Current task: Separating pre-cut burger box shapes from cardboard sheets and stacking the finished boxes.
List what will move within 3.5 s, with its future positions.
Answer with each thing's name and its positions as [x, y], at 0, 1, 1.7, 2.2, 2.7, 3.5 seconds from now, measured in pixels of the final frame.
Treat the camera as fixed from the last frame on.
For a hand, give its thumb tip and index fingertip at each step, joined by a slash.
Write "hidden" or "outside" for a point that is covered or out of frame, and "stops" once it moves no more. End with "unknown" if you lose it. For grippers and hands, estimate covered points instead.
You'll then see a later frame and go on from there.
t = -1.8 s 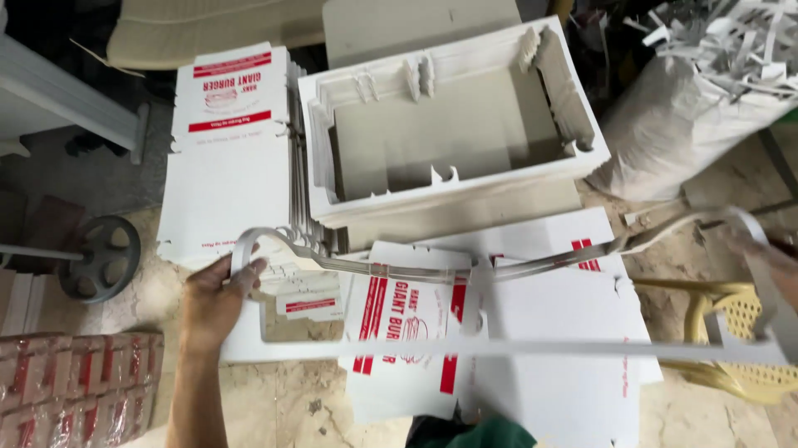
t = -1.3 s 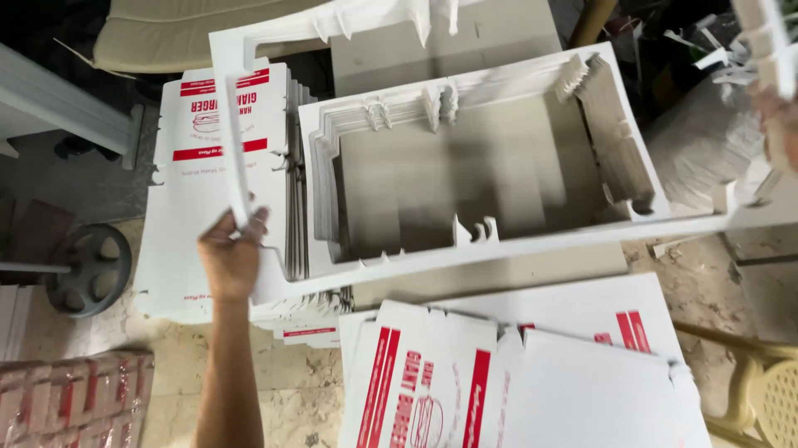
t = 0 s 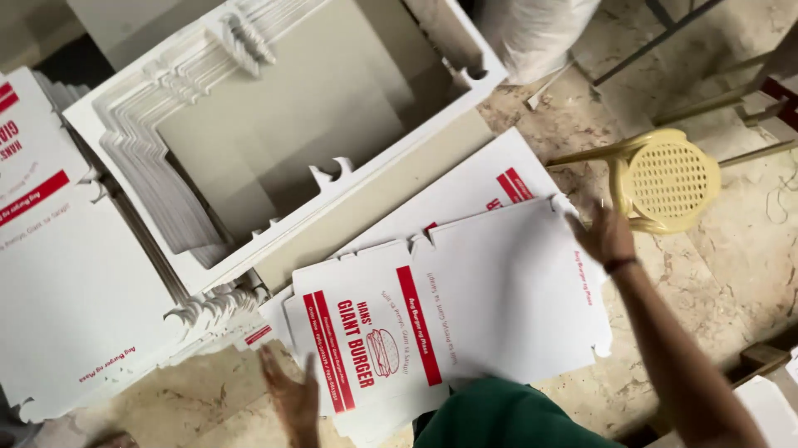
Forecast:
bunch of cut burger box blanks: [449, 311] [467, 333] [456, 327] outside outside outside
left hand: [311, 350]/[264, 341] outside outside outside outside outside
right hand: [561, 213]/[582, 194] [643, 288]/[632, 271] [585, 263]/[570, 252] unknown

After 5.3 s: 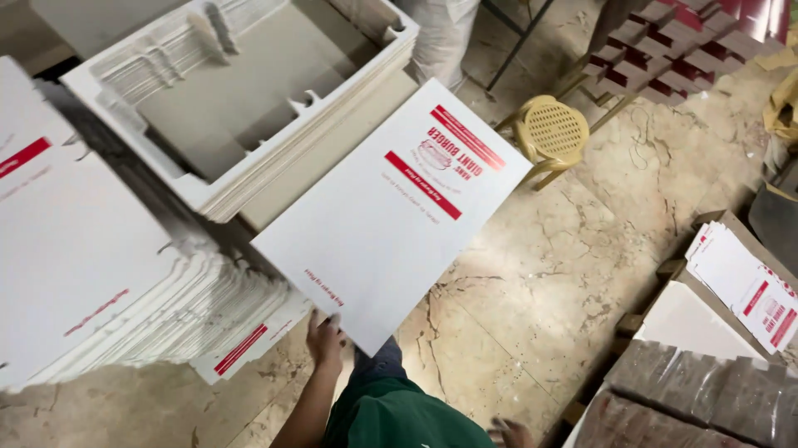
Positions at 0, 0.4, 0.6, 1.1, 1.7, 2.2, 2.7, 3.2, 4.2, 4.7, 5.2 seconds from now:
bunch of printed burger box sheets: [393, 212] [390, 203] [398, 202] [401, 203] [402, 206] [407, 207] [413, 204] [404, 190] [411, 201] [394, 214] [401, 219]
left hand: [336, 314]/[321, 307] [339, 311]/[329, 311] [340, 313]/[336, 313] [329, 313]/[331, 310] [335, 313]/[326, 318] [343, 294]/[335, 297] [360, 293]/[335, 297] [375, 303]/[360, 301] [401, 242]/[359, 256] [502, 154]/[457, 143] [484, 155]/[449, 134]
right hand: [493, 403]/[489, 408] [530, 368]/[524, 370] [550, 296]/[545, 293] [515, 161]/[513, 162] [516, 169]/[518, 165] [517, 160]/[517, 159] [518, 159]/[522, 158] [529, 169]/[526, 209] [524, 151]/[517, 157] [522, 182]/[533, 192] [528, 168]/[524, 178]

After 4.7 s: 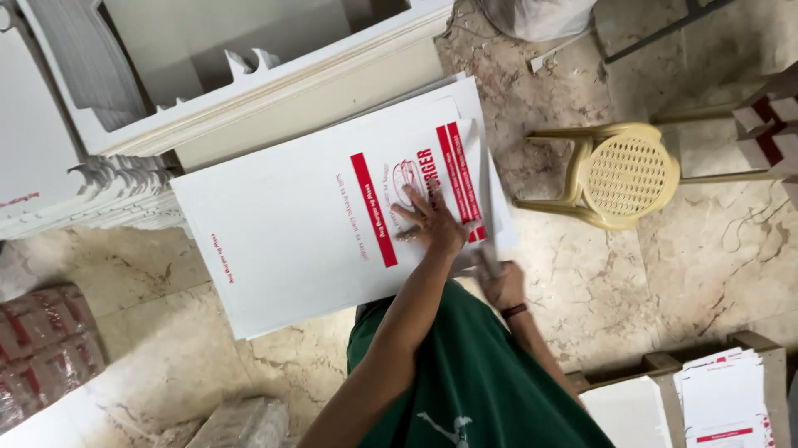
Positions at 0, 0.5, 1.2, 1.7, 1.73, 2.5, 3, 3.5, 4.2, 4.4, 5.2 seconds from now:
bunch of printed burger box sheets: [343, 214] [348, 216] [344, 217] [346, 221] [347, 220] [353, 218] [363, 229] [361, 215] [360, 215] [360, 218] [363, 236]
left hand: [474, 226]/[432, 185] [450, 217]/[427, 170] [437, 186]/[449, 143] [437, 197]/[455, 159] [439, 197]/[456, 158] [330, 168]/[316, 137] [357, 277]/[377, 247] [381, 289]/[411, 286] [359, 276]/[404, 260] [368, 277]/[406, 258] [373, 276]/[396, 258]
right hand: [480, 267]/[488, 280] [501, 251]/[494, 256] [460, 123]/[482, 148] [463, 126]/[470, 139] [464, 120]/[474, 134] [413, 288]/[414, 298] [405, 295]/[401, 301] [392, 291]/[392, 298] [394, 284]/[397, 287] [399, 290]/[395, 295] [390, 302]/[384, 322]

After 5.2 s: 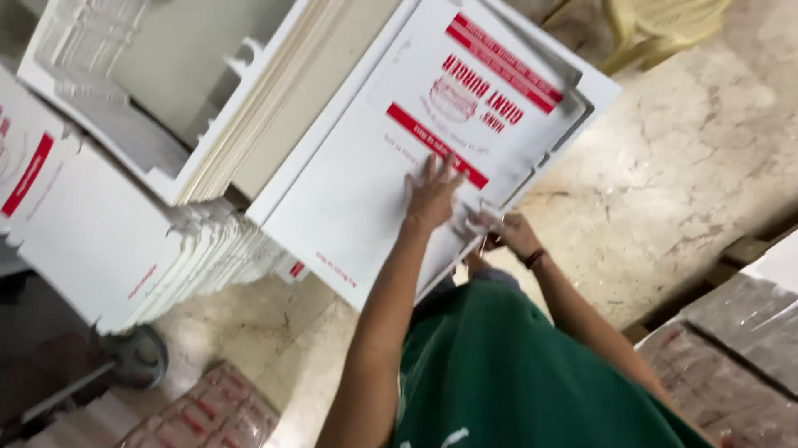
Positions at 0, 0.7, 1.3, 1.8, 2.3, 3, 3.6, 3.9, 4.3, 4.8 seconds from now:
bunch of printed burger box sheets: [421, 162] [433, 169] [416, 161] [421, 180] [425, 158] [479, 204] [387, 251] [426, 205] [412, 199] [412, 184]
left hand: [452, 196]/[465, 167] [380, 305]/[390, 252] [369, 287]/[391, 252] [350, 289]/[374, 239] [371, 140]/[345, 106] [378, 184]/[389, 161] unknown
right hand: [481, 209]/[485, 233] [400, 314]/[409, 320] [385, 318]/[393, 329] [361, 336]/[366, 362] [417, 288]/[427, 289] [530, 302]/[531, 298] [518, 165]/[524, 144] [480, 101]/[485, 89] [530, 50]/[536, 36] [558, 114]/[563, 124]

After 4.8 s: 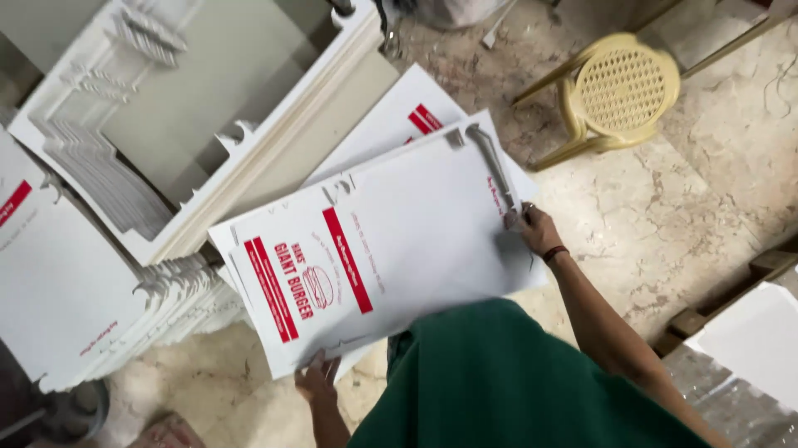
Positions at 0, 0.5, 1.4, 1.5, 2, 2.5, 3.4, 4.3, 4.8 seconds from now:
bunch of printed burger box sheets: [377, 251] [394, 242] [370, 242] [367, 243] [373, 237] [372, 230] [379, 229] [379, 225] [380, 242]
left hand: [323, 349]/[307, 352] [282, 345]/[248, 359] [423, 282]/[402, 249] [479, 257]/[468, 216] [497, 239]/[494, 200] [506, 228]/[494, 182] [492, 237]/[496, 189] [400, 305]/[400, 256] [392, 308]/[391, 260]
right hand: [508, 212]/[513, 219] [513, 222]/[518, 218] [503, 188]/[513, 185] [506, 190]/[514, 186] [537, 211]/[539, 225] [521, 213]/[512, 235] [517, 223]/[519, 254] [466, 284]/[464, 293] [414, 311]/[420, 324]

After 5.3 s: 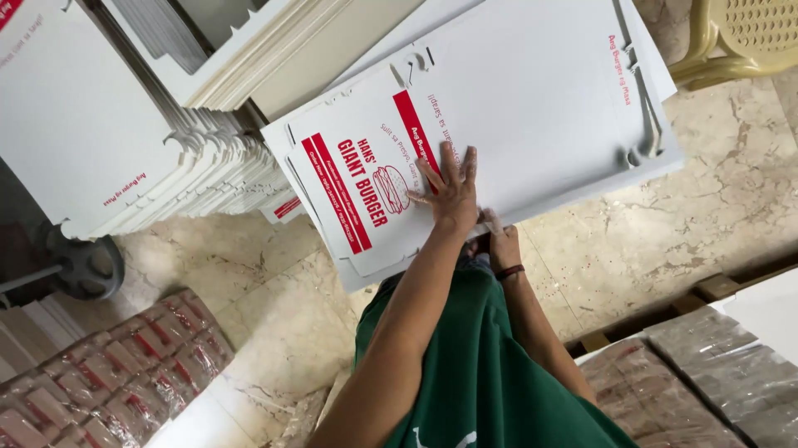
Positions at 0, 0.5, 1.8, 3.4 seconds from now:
white cardboard offcut frame: hidden [483, 147] [471, 164] outside
left hand: [458, 208]/[471, 151] [467, 205]/[458, 155] [344, 263]/[343, 266] outside
right hand: [480, 207]/[472, 239] [487, 224]/[490, 234] [658, 133]/[659, 127] outside

